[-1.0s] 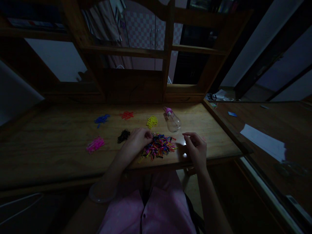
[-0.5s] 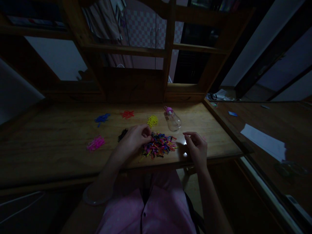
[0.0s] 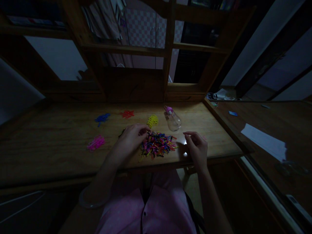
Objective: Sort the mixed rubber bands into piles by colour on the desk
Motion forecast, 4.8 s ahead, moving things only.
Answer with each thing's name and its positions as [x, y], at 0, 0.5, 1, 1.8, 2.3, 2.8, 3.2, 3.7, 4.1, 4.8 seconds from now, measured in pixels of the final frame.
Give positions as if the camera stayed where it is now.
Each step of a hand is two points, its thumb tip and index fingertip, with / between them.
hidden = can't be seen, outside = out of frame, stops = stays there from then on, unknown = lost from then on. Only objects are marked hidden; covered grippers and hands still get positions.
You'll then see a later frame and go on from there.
black rubber band: hidden hidden [154, 135] [124, 133] hidden hidden hidden hidden hidden hidden
right hand: [188, 136]/[185, 135] [187, 136]/[185, 135] [188, 136]/[185, 135] [187, 136]/[185, 135] [187, 136]/[185, 135] [188, 136]/[185, 135] [185, 136]/[183, 136] [175, 139]/[175, 138] [174, 136]/[175, 136] [163, 152]/[162, 150]

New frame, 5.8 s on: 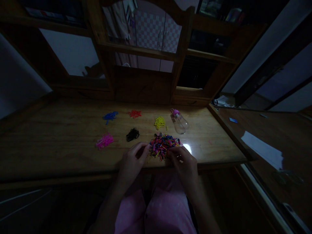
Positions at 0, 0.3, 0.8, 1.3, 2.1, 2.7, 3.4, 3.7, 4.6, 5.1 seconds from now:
red rubber band: hidden hidden hidden hidden hidden [159, 145] [155, 120] [139, 113] hidden hidden
right hand: [172, 153]/[170, 152] [170, 155]/[169, 152] [173, 155]/[172, 154] [174, 153]/[176, 154] [164, 149]/[156, 148] [163, 148]/[158, 149] [156, 120]/[157, 118] [141, 113]/[141, 111] [175, 136]/[170, 134] [174, 138]/[170, 136]

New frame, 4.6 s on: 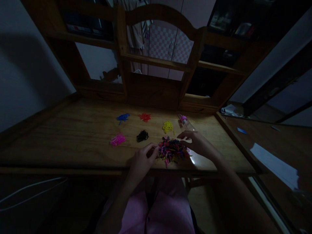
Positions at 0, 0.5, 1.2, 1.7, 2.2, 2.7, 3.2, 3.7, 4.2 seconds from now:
blue rubber band: hidden hidden hidden hidden [176, 131] [133, 116] hidden hidden hidden
right hand: [182, 141]/[178, 139] [182, 142]/[178, 140] [180, 140]/[180, 140] [181, 137]/[176, 137] [180, 137]/[179, 135] [137, 117]/[138, 116] [133, 102]/[132, 103] [189, 106]/[190, 113] [199, 112]/[194, 120]

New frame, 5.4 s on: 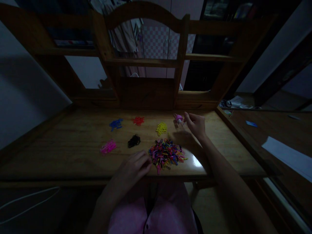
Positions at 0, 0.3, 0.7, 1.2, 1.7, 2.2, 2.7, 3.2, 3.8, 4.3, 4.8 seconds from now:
red rubber band: hidden hidden hidden [160, 171] [161, 171] [161, 169] [161, 170] [161, 170] [138, 119] hidden hidden
pink rubber band: [158, 170] [158, 170] [159, 169] [158, 170] [160, 170] hidden hidden hidden hidden hidden [104, 148]
left hand: [150, 164]/[151, 166] [150, 162]/[156, 162] [161, 176]/[161, 174] [154, 171]/[159, 173] [154, 176]/[162, 177] [154, 170]/[161, 167] [157, 170]/[165, 167] [158, 172]/[164, 171] [135, 124]/[137, 124] [116, 135]/[116, 132] [102, 151]/[105, 148]

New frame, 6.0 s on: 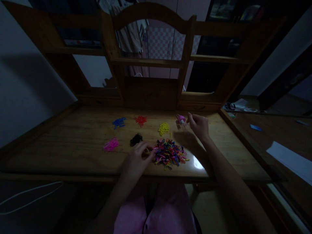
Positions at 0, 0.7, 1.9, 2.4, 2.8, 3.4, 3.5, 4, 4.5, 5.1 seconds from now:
small bunch of pink rubber bands: hidden hidden [159, 160] [160, 159] [151, 154] [151, 152] [152, 152] [148, 147] [148, 148] [148, 151]
left hand: [154, 150]/[153, 152] [151, 149]/[151, 149] [156, 161]/[159, 161] [160, 158]/[159, 160] [150, 153]/[149, 154] [151, 152]/[151, 152] [152, 152]/[151, 152] [149, 149]/[147, 149] [150, 150]/[148, 149] [150, 151]/[147, 152]
right hand: [189, 114]/[188, 123] [189, 114]/[188, 123] [190, 114]/[188, 123] [171, 133]/[172, 135] [165, 162]/[162, 157] [166, 153]/[164, 153] [165, 153]/[162, 152] [159, 161]/[155, 155] [158, 154]/[156, 153] [160, 146]/[157, 144]

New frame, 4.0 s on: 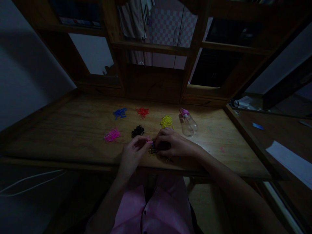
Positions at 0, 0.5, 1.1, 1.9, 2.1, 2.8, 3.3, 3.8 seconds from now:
small bunch of pink rubber bands: [150, 140] [150, 141] [150, 143] [151, 143] [152, 143] [152, 138] [152, 139] [160, 137]
left hand: [152, 142]/[149, 141] [152, 143]/[150, 142] [152, 144]/[149, 144] [153, 144]/[150, 145] [153, 144]/[151, 145] [153, 139]/[153, 138] [154, 139]/[153, 136] [160, 139]/[160, 133]
right hand: [160, 153]/[157, 148] [160, 147]/[158, 146] [163, 139]/[159, 137] [165, 141]/[163, 140] [165, 139]/[164, 137] [163, 141]/[159, 140] [163, 138]/[160, 137] [164, 137]/[161, 134]

